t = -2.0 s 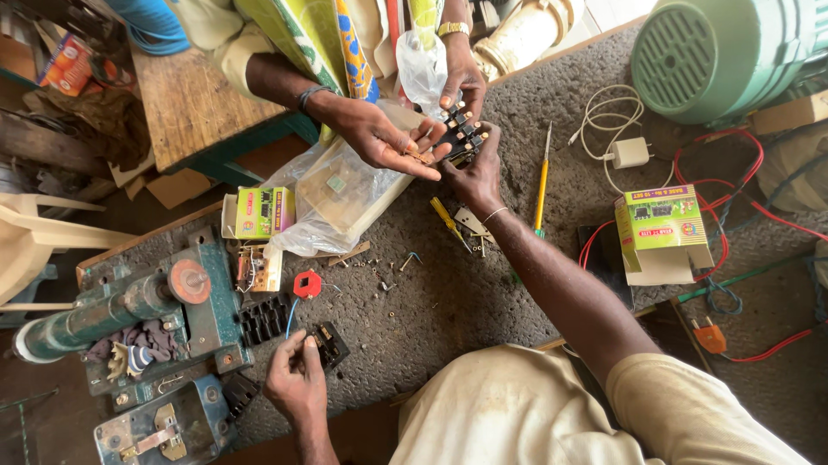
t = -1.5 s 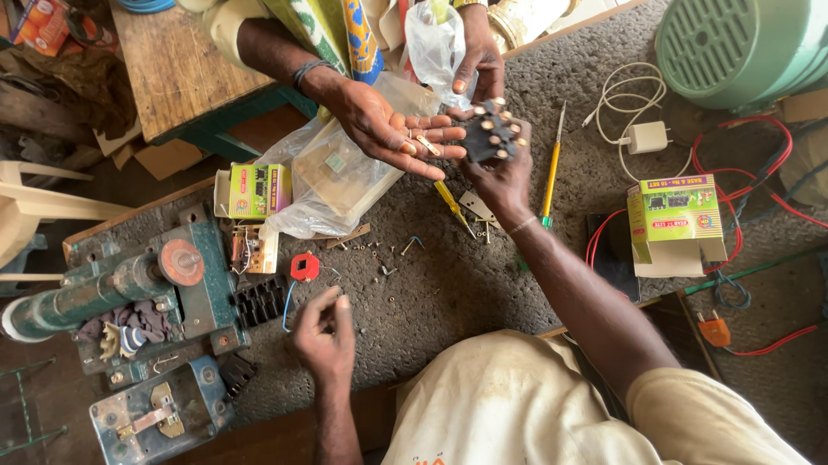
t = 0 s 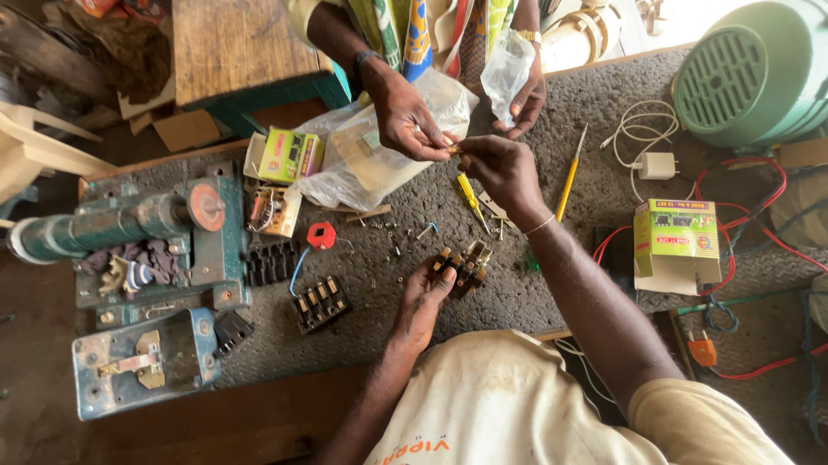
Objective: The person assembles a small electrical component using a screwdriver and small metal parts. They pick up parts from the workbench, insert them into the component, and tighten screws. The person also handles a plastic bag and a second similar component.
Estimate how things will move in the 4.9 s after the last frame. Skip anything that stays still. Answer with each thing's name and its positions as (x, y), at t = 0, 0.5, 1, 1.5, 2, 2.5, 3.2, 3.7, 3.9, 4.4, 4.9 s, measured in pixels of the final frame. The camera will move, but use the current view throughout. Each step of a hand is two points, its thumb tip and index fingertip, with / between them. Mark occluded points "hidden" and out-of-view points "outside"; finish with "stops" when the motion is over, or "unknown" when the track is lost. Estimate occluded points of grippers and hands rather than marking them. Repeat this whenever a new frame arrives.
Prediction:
black contact carrier with copper contacts: (461, 267) (469, 267) (471, 263) (478, 250) (495, 242) (488, 244) (495, 250) (497, 252) (498, 251) (500, 251) (505, 249)
small copper contact strip: (453, 149) (463, 158) (503, 212) (546, 245) (520, 239) (510, 242) (519, 253) (520, 260) (519, 260) (524, 261) (526, 259)
left hand: (453, 272)/(456, 267) (462, 272)/(464, 269) (462, 267)/(465, 252) (473, 246)/(475, 249) (490, 248)/(491, 244) (493, 254)/(490, 243) (505, 268)/(493, 239) (493, 265)/(496, 230) (500, 265)/(501, 228) (496, 268)/(492, 219) (507, 258)/(498, 224)
right hand: (464, 159)/(462, 145) (479, 157)/(477, 158) (531, 220)/(523, 208) (566, 237)/(560, 229) (529, 231)/(515, 229) (521, 239)/(510, 240) (524, 245)/(520, 248) (524, 252)/(522, 256) (523, 253)/(521, 257) (525, 251)/(522, 256) (532, 250)/(526, 257)

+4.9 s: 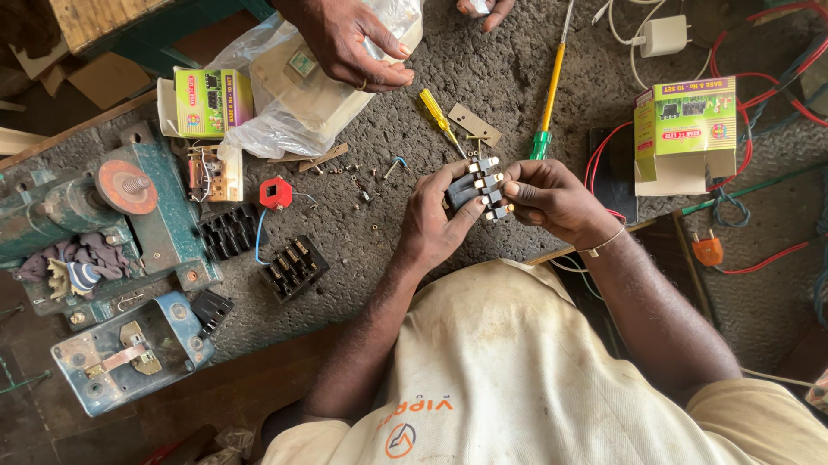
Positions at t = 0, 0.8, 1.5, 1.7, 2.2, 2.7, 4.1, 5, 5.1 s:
left hand: (482, 201)/(468, 160) (477, 204)/(467, 167) (475, 208)/(466, 167) (474, 208)/(469, 169) (476, 210)/(481, 190) (474, 205)/(485, 184) (470, 214)/(484, 191) (474, 208)/(489, 188) (473, 207)/(487, 185)
right hand: (511, 185)/(506, 193) (506, 196)/(501, 193) (501, 198)/(497, 194) (499, 197)/(498, 194) (496, 200)/(498, 202) (499, 200)/(498, 198) (500, 209)/(505, 208) (505, 199)/(508, 199) (506, 199)/(508, 200)

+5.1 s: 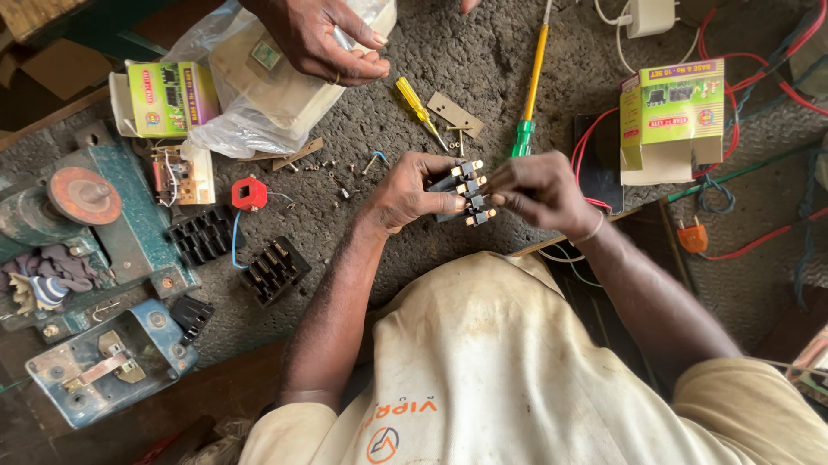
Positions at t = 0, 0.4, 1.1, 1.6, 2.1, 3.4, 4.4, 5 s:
small copper contact strip: (488, 198) (488, 199) (488, 199) (489, 203) (490, 202) (515, 183) (490, 194) (488, 194)
right hand: (491, 196)/(492, 196) (487, 200)/(493, 194) (489, 195)/(497, 194) (489, 206)/(492, 197) (500, 198)/(499, 201) (527, 175)/(525, 148) (504, 200)/(499, 192) (501, 187)/(494, 190)

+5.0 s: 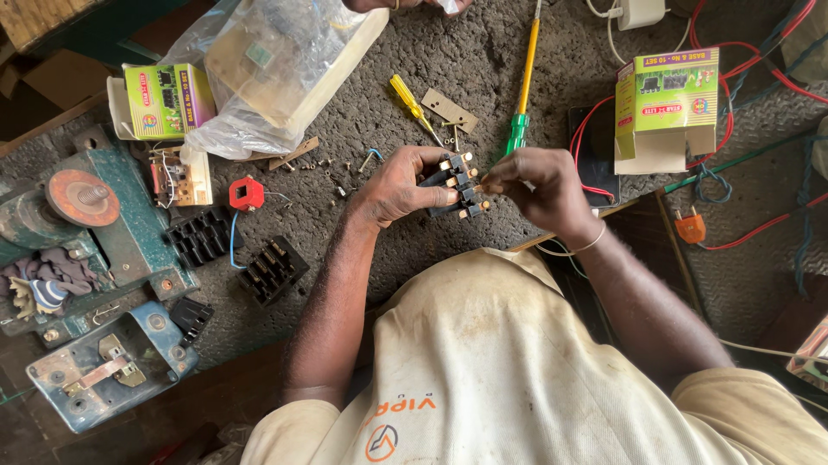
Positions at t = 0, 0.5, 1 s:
right hand: (494, 180)/(487, 183) (479, 188)/(481, 188) (482, 192)/(479, 193)

